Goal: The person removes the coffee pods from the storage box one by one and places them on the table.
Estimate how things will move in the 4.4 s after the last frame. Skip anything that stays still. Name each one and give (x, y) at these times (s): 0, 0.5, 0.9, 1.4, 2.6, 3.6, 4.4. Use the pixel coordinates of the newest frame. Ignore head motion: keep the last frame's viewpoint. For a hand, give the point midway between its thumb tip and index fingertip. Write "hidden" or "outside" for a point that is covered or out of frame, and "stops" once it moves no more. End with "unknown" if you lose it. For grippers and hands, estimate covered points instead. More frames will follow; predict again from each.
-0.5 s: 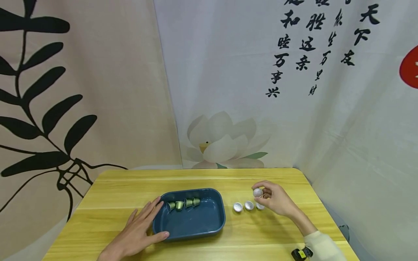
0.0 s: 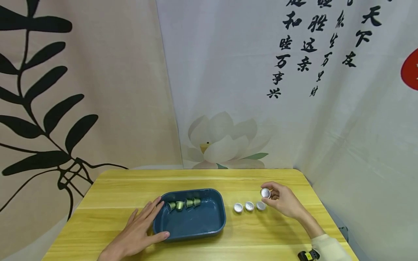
green coffee pod: (266, 194) (272, 193) (273, 196) (272, 201) (272, 205) (271, 205) hidden
right hand: (256, 193) (263, 195) (265, 197) (264, 203) (264, 207) (262, 203) (251, 192)

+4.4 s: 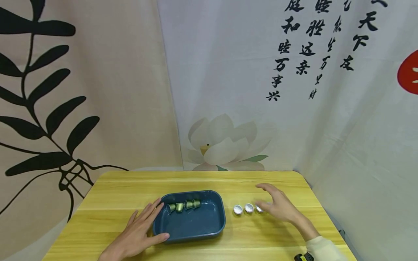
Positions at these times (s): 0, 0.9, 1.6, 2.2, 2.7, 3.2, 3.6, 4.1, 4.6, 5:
green coffee pod: (197, 204) (197, 204) (197, 204) (197, 204) (196, 204) (197, 207) (198, 209) (198, 212) stops
right hand: (251, 193) (220, 196) (201, 199) (193, 203) (190, 205) (190, 208) (190, 210) (191, 213) stops

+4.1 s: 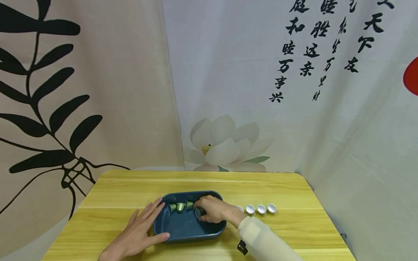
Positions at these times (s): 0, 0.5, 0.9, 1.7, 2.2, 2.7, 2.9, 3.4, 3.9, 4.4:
green coffee pod: (199, 212) (200, 213) (199, 214) (199, 209) (208, 207) (224, 205) (230, 205) (241, 209) (243, 214) (244, 221)
right hand: (192, 213) (192, 214) (191, 215) (193, 210) (202, 210) (218, 207) (224, 207) (235, 211) (237, 216) (237, 222)

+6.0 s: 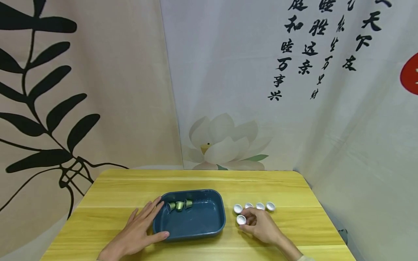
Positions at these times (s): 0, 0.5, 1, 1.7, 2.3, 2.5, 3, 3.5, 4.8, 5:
green coffee pod: (189, 203) (189, 203) (189, 203) (189, 203) (189, 203) (189, 203) (189, 203) (189, 203) (188, 211) (189, 212)
right hand: (236, 222) (237, 221) (235, 210) (213, 200) (199, 199) (195, 200) (188, 203) (184, 205) (182, 213) (183, 215)

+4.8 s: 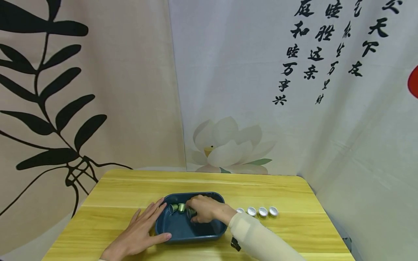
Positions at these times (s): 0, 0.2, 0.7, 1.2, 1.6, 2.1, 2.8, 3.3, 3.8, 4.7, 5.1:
green coffee pod: (191, 212) (191, 214) (194, 216) (195, 214) (196, 212) (199, 211) (207, 209) (222, 207) (241, 208) (258, 214) (258, 218)
right hand: (184, 215) (185, 216) (188, 218) (188, 213) (190, 212) (193, 212) (200, 210) (215, 208) (234, 209) (251, 215) (250, 219)

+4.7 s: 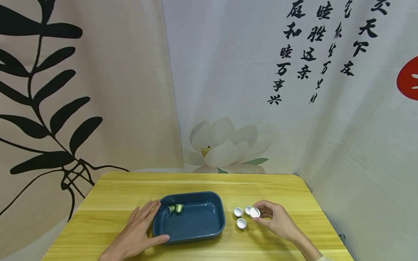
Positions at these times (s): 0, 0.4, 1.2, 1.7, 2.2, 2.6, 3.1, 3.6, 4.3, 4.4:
green coffee pod: (255, 212) (255, 216) (254, 221) stops
right hand: (248, 214) (248, 218) (247, 223) (246, 224) (246, 224) (247, 223) (247, 224) (252, 223) (242, 210) (239, 209)

